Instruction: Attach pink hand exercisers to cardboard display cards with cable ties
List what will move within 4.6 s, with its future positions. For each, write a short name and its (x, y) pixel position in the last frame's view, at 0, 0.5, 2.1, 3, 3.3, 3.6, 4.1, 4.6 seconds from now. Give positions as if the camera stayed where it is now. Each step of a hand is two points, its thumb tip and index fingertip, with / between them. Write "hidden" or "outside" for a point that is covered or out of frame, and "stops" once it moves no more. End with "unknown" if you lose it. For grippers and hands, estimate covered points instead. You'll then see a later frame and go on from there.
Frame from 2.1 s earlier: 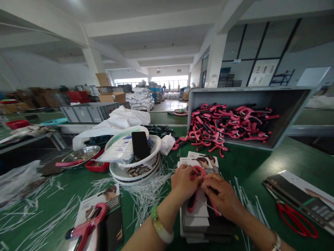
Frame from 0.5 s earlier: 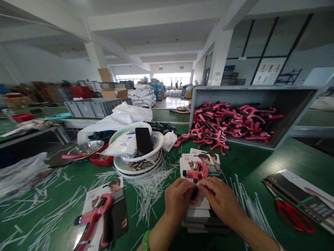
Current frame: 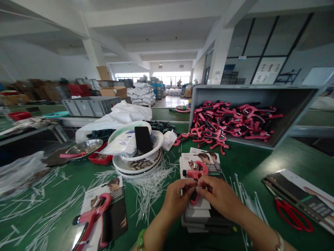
pink hand exerciser: (198, 175) (199, 175) (205, 177) (208, 180) (212, 180) (211, 178) (214, 178) (215, 178)
printed cardboard display card: (201, 188) (201, 188) (202, 188) (208, 191) stops
red-handled scissors: (285, 208) (285, 208) (285, 208) (281, 207) (267, 205) (246, 201) (232, 186) (227, 185)
white cable tie: (195, 188) (196, 185) (206, 185) (208, 179) (207, 178) stops
left hand: (193, 188)/(196, 185) (197, 188)/(198, 188) (197, 185)/(194, 183) (197, 187)/(194, 182) (207, 186)/(206, 184) (206, 181)/(206, 188) (205, 181)/(205, 188) (208, 182)/(207, 190)
right hand: (198, 188)/(200, 191) (199, 187)/(197, 187) (208, 192)/(207, 198) (296, 216)/(285, 208) unknown

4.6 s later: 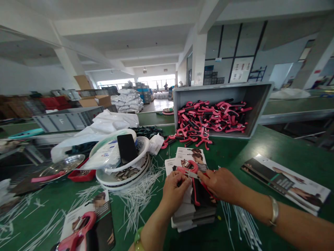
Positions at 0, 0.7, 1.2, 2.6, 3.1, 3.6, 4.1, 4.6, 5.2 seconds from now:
pink hand exerciser: (189, 174) (180, 177) (177, 176) (119, 206) (90, 218) (61, 230) stops
printed cardboard display card: (190, 187) (187, 188) (185, 187) (123, 220) (99, 221) (76, 222) stops
red-handled scissors: (205, 178) (201, 187) (194, 184) hidden (257, 183) (269, 188) stops
printed cardboard display card: (192, 154) (192, 154) (192, 154) (192, 154) (192, 154) (192, 154) (188, 170) (183, 172) (190, 169)
white cable tie: hidden hidden hidden hidden hidden (238, 188) (251, 193) (246, 174) (204, 188)
left hand: (189, 179)/(188, 186) (180, 186)/(178, 187) (179, 186)/(178, 186) (110, 223)/(112, 217) unknown
right hand: (208, 180)/(198, 173) (203, 198)/(200, 190) (201, 200)/(196, 189) unknown

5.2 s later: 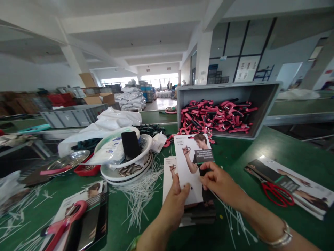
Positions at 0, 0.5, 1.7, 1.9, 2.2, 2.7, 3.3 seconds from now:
printed cardboard display card: (194, 167) (199, 166) (192, 169) (192, 168) (191, 168) (192, 169) (202, 183)
white cable tie: (208, 187) (205, 176) (214, 206) (202, 212) (210, 218) (212, 208) hidden
left hand: (192, 182)/(182, 168) (193, 188)/(189, 173) (199, 189)/(198, 178) (198, 187)/(195, 176) (197, 187)/(196, 176) (200, 192)/(196, 178) (195, 197)/(193, 181)
right hand: (198, 174)/(201, 170) (200, 173)/(206, 171) (200, 180)/(203, 182) (204, 194)/(203, 197) (198, 200)/(201, 211) (200, 188)/(203, 202) (211, 173)/(210, 180)

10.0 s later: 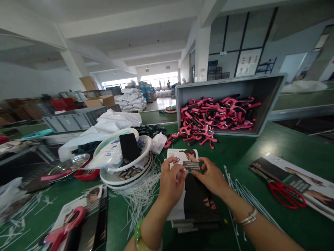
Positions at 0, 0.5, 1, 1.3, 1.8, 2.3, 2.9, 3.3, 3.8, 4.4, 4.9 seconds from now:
printed cardboard display card: (189, 184) (188, 184) (189, 183) (189, 184) (186, 185) (186, 185) (186, 186) (183, 185) (178, 182) (180, 178) (195, 185)
white cable tie: hidden (226, 178) (234, 180) (242, 182) (218, 178) (192, 191) (195, 183) (190, 185) (194, 185) (196, 195) (177, 182)
left hand: (183, 172)/(185, 172) (171, 189)/(164, 177) (171, 184)/(166, 180) (172, 186)/(168, 181) (191, 199)/(193, 196) (198, 206)/(195, 214) (168, 195)/(162, 196) (164, 195)/(159, 203) (165, 194)/(160, 199) (175, 190)/(170, 183) (175, 178)/(175, 183)
right hand: (195, 172)/(197, 162) (227, 175)/(231, 178) (233, 169)/(234, 174) (234, 167)/(237, 172) (213, 153)/(218, 157) (197, 165)/(192, 159) (193, 185)/(191, 187) (183, 189)/(182, 193) (185, 190)/(183, 194) (188, 197)/(184, 197) (202, 205)/(199, 183)

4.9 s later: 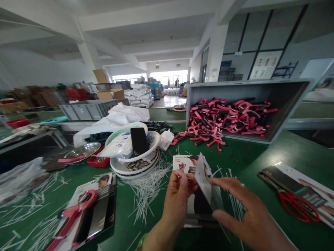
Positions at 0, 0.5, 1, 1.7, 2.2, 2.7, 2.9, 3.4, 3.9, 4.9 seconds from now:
printed cardboard display card: (206, 183) (216, 187) (228, 194) (212, 190) (198, 182) (202, 185) (203, 182) (206, 188) (201, 191) (202, 190)
pink hand exerciser: (216, 142) (216, 142) (216, 142) (216, 142) (216, 142) (215, 140) (215, 141) (227, 142) (207, 166) (201, 185)
white cable tie: (189, 178) (214, 196) (225, 198) (194, 200) (181, 188) (181, 188) (181, 188) (181, 188) (181, 188) hidden
left hand: (187, 173)/(186, 178) (206, 181)/(205, 186) (226, 189)/(221, 193) (196, 203)/(199, 198) (176, 189)/(175, 179) (187, 196)/(186, 181) (189, 198)/(187, 181) (189, 202)/(188, 186) (193, 208)/(190, 192) (195, 167)/(193, 164)
right hand: (213, 202)/(211, 181) (222, 206)/(217, 192) (238, 210)/(235, 199) (206, 218)/(198, 210) (189, 209)/(183, 201) (215, 148)/(217, 145) (211, 149)/(213, 147) (235, 132)/(239, 138) (207, 166)/(207, 160) (219, 198)/(210, 194)

